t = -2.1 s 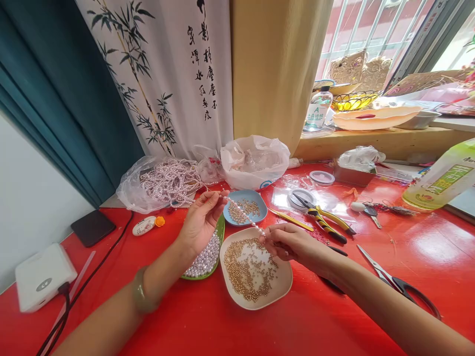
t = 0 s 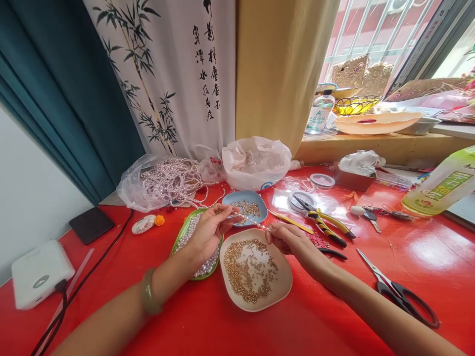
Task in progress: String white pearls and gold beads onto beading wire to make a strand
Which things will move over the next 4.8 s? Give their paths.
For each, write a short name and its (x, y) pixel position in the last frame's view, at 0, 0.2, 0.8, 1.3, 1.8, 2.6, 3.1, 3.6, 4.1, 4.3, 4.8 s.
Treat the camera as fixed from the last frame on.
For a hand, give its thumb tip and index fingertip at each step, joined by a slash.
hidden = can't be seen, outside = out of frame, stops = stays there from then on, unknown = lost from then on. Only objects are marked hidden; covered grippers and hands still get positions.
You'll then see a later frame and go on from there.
pearl and gold bead strand on wire: (255, 223) (254, 224) (254, 225) (255, 228) (256, 230) (256, 231) (257, 233) stops
left hand: (232, 210)/(230, 210) (234, 211)/(232, 211) (238, 214)/(235, 214) (241, 216)/(235, 216) (243, 217)/(238, 218) (246, 221)/(242, 222) (250, 224)/(244, 227) (252, 227)/(247, 229) (254, 229)/(249, 232) stops
right hand: (272, 231)/(274, 245) (272, 233)/(277, 248) (271, 235)/(276, 249) (270, 239)/(271, 251) (268, 239)/(267, 253) (267, 238)/(264, 249) (268, 240)/(263, 251) (268, 241)/(267, 252) (264, 238)/(266, 253) (267, 239)/(267, 253) (259, 238)/(271, 254)

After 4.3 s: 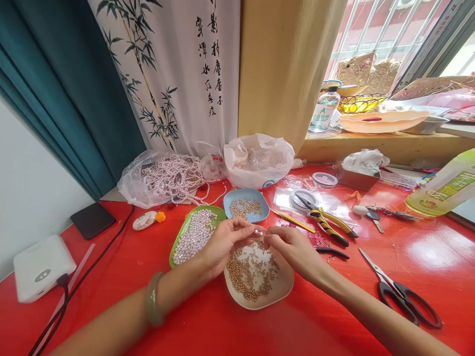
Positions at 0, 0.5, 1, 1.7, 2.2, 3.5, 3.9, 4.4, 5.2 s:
pearl and gold bead strand on wire: (260, 233) (260, 234) (268, 239) (264, 240) (262, 255) stops
left hand: (256, 228)/(251, 229) (257, 229)/(252, 231) (258, 235)/(256, 237) (246, 232)/(254, 230) (207, 215)/(210, 217) (254, 230)/(252, 227) (254, 232)/(251, 230) (255, 234)/(251, 232) (254, 236)/(252, 232)
right hand: (269, 238)/(269, 252) (261, 236)/(273, 253) (270, 222)/(266, 225) (263, 231)/(262, 237) (256, 241)/(257, 243) (255, 245)/(261, 255) (254, 244)/(261, 255) (254, 243)/(260, 253) (253, 241)/(259, 250)

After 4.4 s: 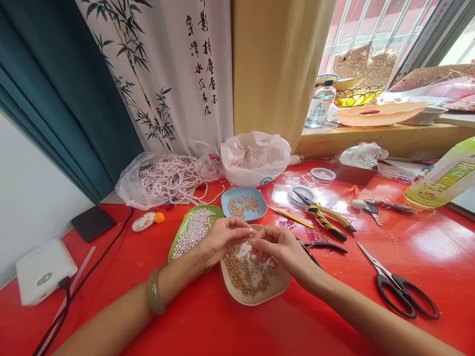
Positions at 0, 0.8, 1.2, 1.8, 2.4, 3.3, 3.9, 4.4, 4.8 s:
left hand: (251, 232)/(248, 229) (250, 233)/(249, 229) (251, 237)/(250, 232) (253, 237)/(253, 233) (252, 233)/(254, 234) (244, 276)/(248, 276) (250, 231)/(249, 231) stops
right hand: (250, 240)/(257, 249) (250, 239)/(255, 247) (251, 241)/(255, 248) (251, 239)/(257, 244) (251, 238)/(249, 239) (257, 230)/(256, 229) (253, 238)/(256, 250) (257, 243)/(258, 251) (257, 243)/(258, 250)

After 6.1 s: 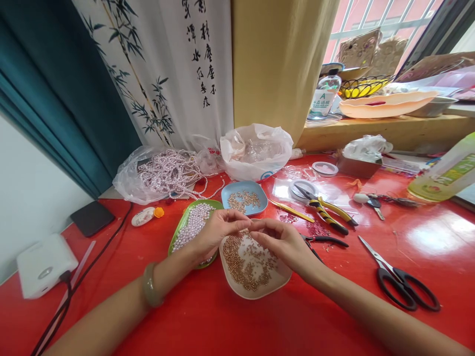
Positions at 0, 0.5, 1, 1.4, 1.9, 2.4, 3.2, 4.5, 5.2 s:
pearl and gold bead strand on wire: (256, 243) (256, 238) (253, 237) (259, 215) (253, 205) (247, 211) (248, 206) stops
left hand: (252, 224)/(249, 225) (258, 232)/(260, 224) (264, 233)/(266, 232) (253, 217)/(251, 216) (230, 196)/(228, 194) (221, 190)/(219, 188) (218, 190)/(217, 189) (220, 192)/(219, 191) (225, 194)/(222, 194)
right hand: (253, 234)/(248, 234) (259, 224)/(255, 228) (257, 227)/(252, 229) (266, 219)/(262, 223) (273, 215)/(273, 229) (274, 224)/(267, 230) (276, 222)/(266, 233) (274, 217)/(276, 233) (274, 224)/(280, 238)

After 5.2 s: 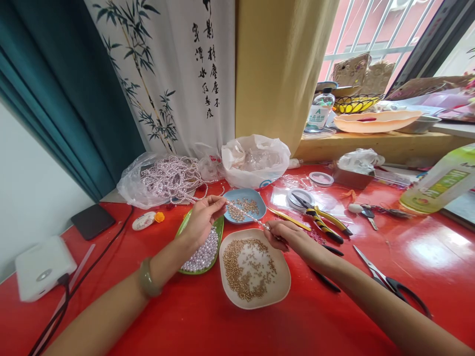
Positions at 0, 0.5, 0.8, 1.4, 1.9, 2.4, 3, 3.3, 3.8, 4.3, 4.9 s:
pearl and gold bead strand on wire: (247, 214) (248, 214) (249, 215) (251, 218) (252, 221) (254, 223) (255, 223) (256, 226) (257, 225) (261, 230) (262, 234)
left hand: (225, 201)/(223, 201) (229, 203)/(226, 203) (230, 204)/(227, 204) (233, 207)/(231, 208) (236, 210)/(233, 211) (239, 212)/(236, 213) (243, 214)/(240, 216) (245, 217)/(242, 219) (247, 219)/(243, 220) (250, 223)/(247, 225) (252, 227)/(250, 229)
right hand: (272, 231)/(277, 244) (271, 229)/(276, 242) (271, 228)/(269, 240) (269, 229)/(271, 242) (270, 232)/(270, 244) (269, 230)/(268, 245) (270, 231)/(268, 243) (273, 235)/(269, 244) (271, 236)/(269, 245) (271, 237)/(269, 246) (268, 238)/(263, 247)

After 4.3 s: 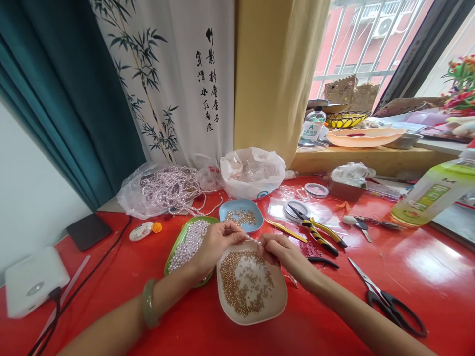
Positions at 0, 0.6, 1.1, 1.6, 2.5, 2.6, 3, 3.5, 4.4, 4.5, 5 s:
pearl and gold bead strand on wire: (258, 241) (258, 245) (258, 247) (285, 278) (266, 275) (265, 276) stops
left hand: (247, 234)/(244, 237) (249, 238)/(246, 241) (251, 242)/(249, 244) (252, 243)/(251, 247) (248, 246)/(249, 247) (248, 246)/(249, 247) (221, 213)/(223, 216) (212, 226)/(216, 226) (244, 240)/(243, 233) stops
right hand: (267, 249)/(265, 258) (264, 250)/(260, 259) (263, 251)/(259, 261) (261, 250)/(256, 262) (255, 248)/(250, 249) (253, 251)/(250, 254) (252, 250)/(253, 257) (251, 250)/(251, 256) (252, 247)/(255, 257) (253, 249)/(256, 259) (253, 252)/(255, 259)

